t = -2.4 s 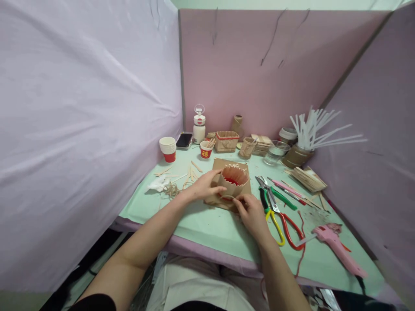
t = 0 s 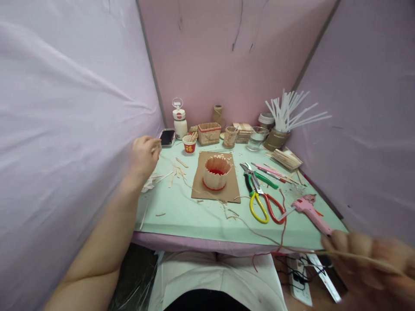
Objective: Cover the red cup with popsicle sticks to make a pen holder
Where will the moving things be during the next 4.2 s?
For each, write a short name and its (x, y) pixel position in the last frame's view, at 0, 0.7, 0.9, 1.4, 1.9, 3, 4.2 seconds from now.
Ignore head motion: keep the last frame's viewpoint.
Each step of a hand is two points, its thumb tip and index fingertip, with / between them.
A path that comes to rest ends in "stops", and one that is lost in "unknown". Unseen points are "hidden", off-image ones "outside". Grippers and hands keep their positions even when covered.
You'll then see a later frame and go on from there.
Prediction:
jute twine: (222, 207) (217, 217) (208, 221) (212, 225) (213, 217) (208, 211) (208, 209)
left hand: (162, 147)/(163, 143) (214, 227)/(216, 223) (214, 229)/(221, 228) (213, 233)/(214, 252) (204, 221)/(206, 227) (208, 213)/(209, 216) (209, 212)/(208, 214)

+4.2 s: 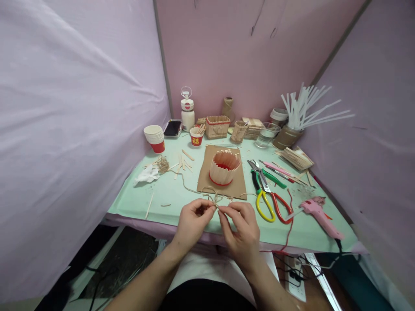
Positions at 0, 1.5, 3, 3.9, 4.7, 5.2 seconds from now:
jute twine: (216, 203) (222, 209) (226, 208) (224, 204) (223, 209) (219, 206)
left hand: (216, 207)/(215, 208) (219, 210)/(220, 216) (220, 211)/(220, 206) (222, 206)/(221, 207) (218, 211)/(223, 215) (214, 208)/(220, 210)
right hand: (224, 213)/(219, 207) (227, 207)/(227, 213) (236, 201)/(233, 208) (228, 210)/(223, 208) (227, 210)/(228, 217) (231, 209)/(229, 210)

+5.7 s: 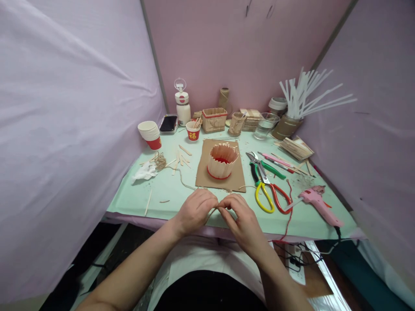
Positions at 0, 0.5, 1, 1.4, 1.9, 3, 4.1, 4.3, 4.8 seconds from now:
left hand: (215, 207)/(220, 208) (214, 201)/(219, 204) (219, 202)/(216, 203) (218, 200)/(216, 201) (213, 198)/(211, 199) (218, 209)/(216, 209) (214, 211)/(215, 213) (216, 210)/(217, 211) (220, 205)/(220, 206)
right hand: (221, 208)/(220, 211) (224, 199)/(224, 205) (224, 202)/(223, 205) (223, 201)/(220, 203) (216, 208)/(217, 216) (228, 203)/(229, 208) (223, 206)/(225, 212) (224, 205)/(225, 211) (224, 202)/(225, 208)

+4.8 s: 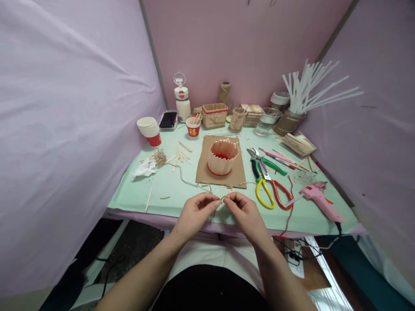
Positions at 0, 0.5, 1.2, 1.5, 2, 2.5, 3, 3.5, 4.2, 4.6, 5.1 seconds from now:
left hand: (220, 201)/(221, 202) (218, 203)/(218, 202) (215, 202)/(214, 205) (216, 205)/(215, 209) (217, 206)/(213, 211) (219, 205)/(221, 206) (217, 203)/(219, 201) (216, 204)/(219, 206) (215, 205)/(221, 199) stops
right hand: (224, 198)/(225, 204) (224, 200)/(221, 196) (225, 199)/(225, 203) (225, 201)/(224, 204) (228, 198)/(228, 203) (227, 197)/(227, 202) (222, 200)/(222, 206) (224, 200)/(224, 199) (222, 200)/(220, 201) (227, 197)/(222, 192) (223, 202)/(223, 209)

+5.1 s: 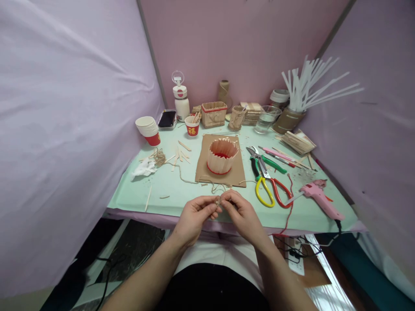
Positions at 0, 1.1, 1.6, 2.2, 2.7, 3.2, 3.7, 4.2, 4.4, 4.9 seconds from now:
jute twine: (219, 200) (221, 202) (217, 196) (215, 198) (217, 199) (216, 199) (210, 179) (204, 174) (202, 170) (201, 155)
red cup covered with popsicle sticks: (222, 156) (222, 156) (222, 156) (222, 156) (222, 156) (222, 156) (222, 156) (221, 149) (219, 144) (221, 143)
left hand: (220, 204)/(220, 199) (223, 214)/(222, 210) (217, 203)/(220, 200) (215, 200)/(212, 196) (217, 206)/(217, 207) (214, 206)/(215, 207) (207, 177)/(205, 180) (201, 152)/(200, 153) (203, 144)/(202, 145) (201, 151)/(201, 152)
right hand: (223, 201)/(222, 208) (222, 200)/(223, 207) (224, 206)/(218, 201) (220, 204)/(219, 207) (221, 203)/(221, 210) (220, 199)/(216, 202) (216, 178)/(214, 180) (217, 170)/(214, 168) (214, 160)/(212, 161) (202, 151)/(201, 153)

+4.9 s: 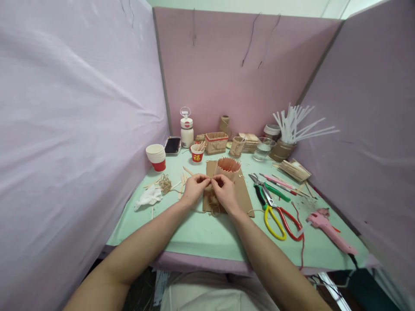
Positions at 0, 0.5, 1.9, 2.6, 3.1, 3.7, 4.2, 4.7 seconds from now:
right hand: (212, 180)/(210, 182) (214, 184)/(213, 187) (216, 183)/(220, 181) (216, 183)/(213, 185) stops

